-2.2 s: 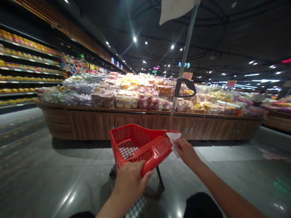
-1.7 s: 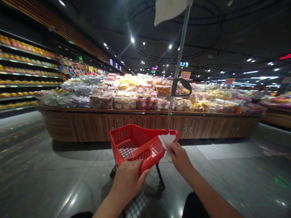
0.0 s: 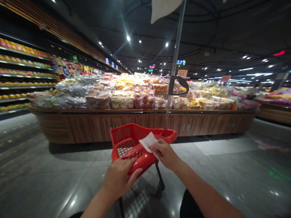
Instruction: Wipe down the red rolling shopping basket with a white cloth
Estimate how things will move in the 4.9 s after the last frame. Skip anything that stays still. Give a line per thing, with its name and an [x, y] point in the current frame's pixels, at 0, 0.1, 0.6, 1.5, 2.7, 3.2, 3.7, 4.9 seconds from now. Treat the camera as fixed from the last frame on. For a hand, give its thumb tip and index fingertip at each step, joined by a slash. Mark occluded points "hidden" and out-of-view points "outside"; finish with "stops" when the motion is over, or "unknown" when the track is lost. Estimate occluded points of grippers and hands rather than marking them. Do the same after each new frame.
white cloth: [150, 143] [155, 136] [168, 135] [174, 143] [170, 141] [163, 145] [162, 146] [170, 148]
left hand: [139, 169]/[137, 160] [139, 169]/[137, 160] [132, 171]/[131, 161] [150, 156]/[139, 144] [145, 156]/[135, 144] [144, 156]/[135, 144] [142, 156]/[134, 143] [133, 158]/[134, 143]
right hand: [158, 149]/[153, 149] [159, 146]/[154, 144] [169, 143]/[165, 140] [171, 151]/[170, 148] [174, 146]/[168, 144] [163, 143]/[160, 145] [162, 142]/[159, 145] [172, 152]/[172, 152]

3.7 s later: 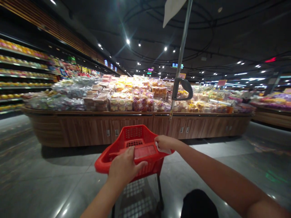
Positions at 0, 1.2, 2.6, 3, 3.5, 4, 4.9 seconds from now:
white cloth: [162, 150] [171, 152] hidden [161, 160] [168, 158] [157, 170] [161, 157]
left hand: [143, 160]/[134, 147] [134, 162]/[134, 147] [157, 167]/[157, 159] [155, 168]/[156, 160] [153, 177]/[151, 165] [147, 178]/[146, 166] [143, 181]/[143, 167]
right hand: [163, 145]/[159, 148] [174, 156]/[173, 156] unknown

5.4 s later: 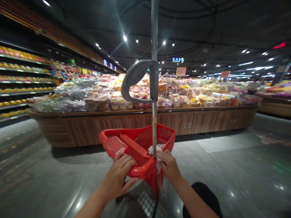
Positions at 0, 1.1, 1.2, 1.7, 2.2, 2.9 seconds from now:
red rolling shopping basket: [145, 152] [148, 153] [148, 153] [150, 154] stops
white cloth: [157, 156] [152, 160] [151, 159] [152, 162] [134, 152] [137, 132]
left hand: [136, 177]/[137, 167] [136, 168]/[136, 161] [134, 166]/[134, 161] [130, 166]/[130, 160] [125, 163]/[127, 157] [124, 164]/[124, 157]
right hand: [165, 159]/[156, 152] [159, 166]/[150, 155] [159, 167]/[149, 156] [159, 163]/[150, 155] [136, 154]/[128, 157] [138, 131]/[136, 131]

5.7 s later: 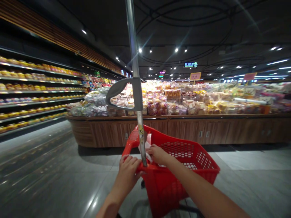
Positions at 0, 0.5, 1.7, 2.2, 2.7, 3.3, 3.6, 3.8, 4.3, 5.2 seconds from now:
white cloth: [148, 150] [153, 159] [157, 203] [163, 208] [171, 214] outside outside outside [158, 177] [158, 172]
left hand: [142, 172]/[143, 165] [141, 170]/[142, 164] [160, 207]/[163, 197] unknown
right hand: [149, 157]/[145, 161] [158, 166]/[152, 166] [163, 190]/[168, 188] [168, 175]/[170, 180] [172, 179]/[166, 181] outside/[172, 212] [182, 204]/[167, 193] [169, 214]/[166, 209] [164, 185]/[155, 176] [165, 172]/[157, 167]

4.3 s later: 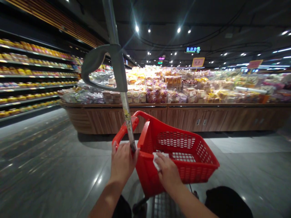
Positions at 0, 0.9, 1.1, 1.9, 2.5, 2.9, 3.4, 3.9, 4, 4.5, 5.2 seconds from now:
white cloth: [157, 160] [157, 156] [154, 143] [154, 153] [164, 155] [157, 153] [160, 154] [161, 153] [168, 156] [163, 153] [169, 154]
left hand: [137, 149]/[134, 145] [137, 149]/[135, 149] [137, 149]/[135, 149] [138, 149]/[135, 148] [137, 148]/[135, 146] [137, 147]/[134, 145] [136, 145]/[133, 143] [134, 144]/[131, 142] [134, 144]/[131, 142] [136, 143]/[131, 144] [163, 159]/[162, 151]
right hand: [164, 167]/[155, 160] [165, 156]/[157, 152] [160, 155]/[153, 151] [157, 155]/[155, 157] [163, 155]/[160, 158] [162, 156]/[157, 158] [167, 157]/[161, 157] [166, 157]/[162, 156] [173, 158]/[169, 157] [168, 156]/[165, 158] [175, 158]/[170, 157]

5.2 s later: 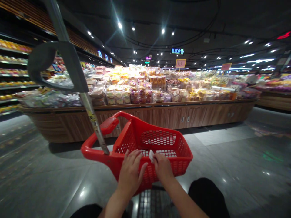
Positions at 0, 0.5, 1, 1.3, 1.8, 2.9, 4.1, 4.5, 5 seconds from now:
red rolling shopping basket: [144, 152] [144, 151] [140, 153] [140, 154] [138, 153] [136, 152] [134, 151] stops
white cloth: [151, 156] [164, 157] [169, 161] [172, 163] [172, 164] [176, 165] [170, 168] [171, 163] [171, 161]
left hand: [142, 163]/[142, 155] [144, 157]/[143, 159] [139, 159]/[137, 161] [138, 159]/[135, 160] [134, 158]/[132, 159] [163, 166]/[161, 162] [159, 170]/[156, 170] [157, 173]/[154, 173] [154, 178]/[149, 177]
right hand: [157, 160]/[152, 159] [169, 160]/[164, 159] [172, 163]/[168, 164] [175, 164]/[172, 166] [176, 164]/[173, 166] [176, 169]/[173, 169] [172, 170]/[169, 171] [173, 166]/[170, 166] [172, 163]/[168, 164]

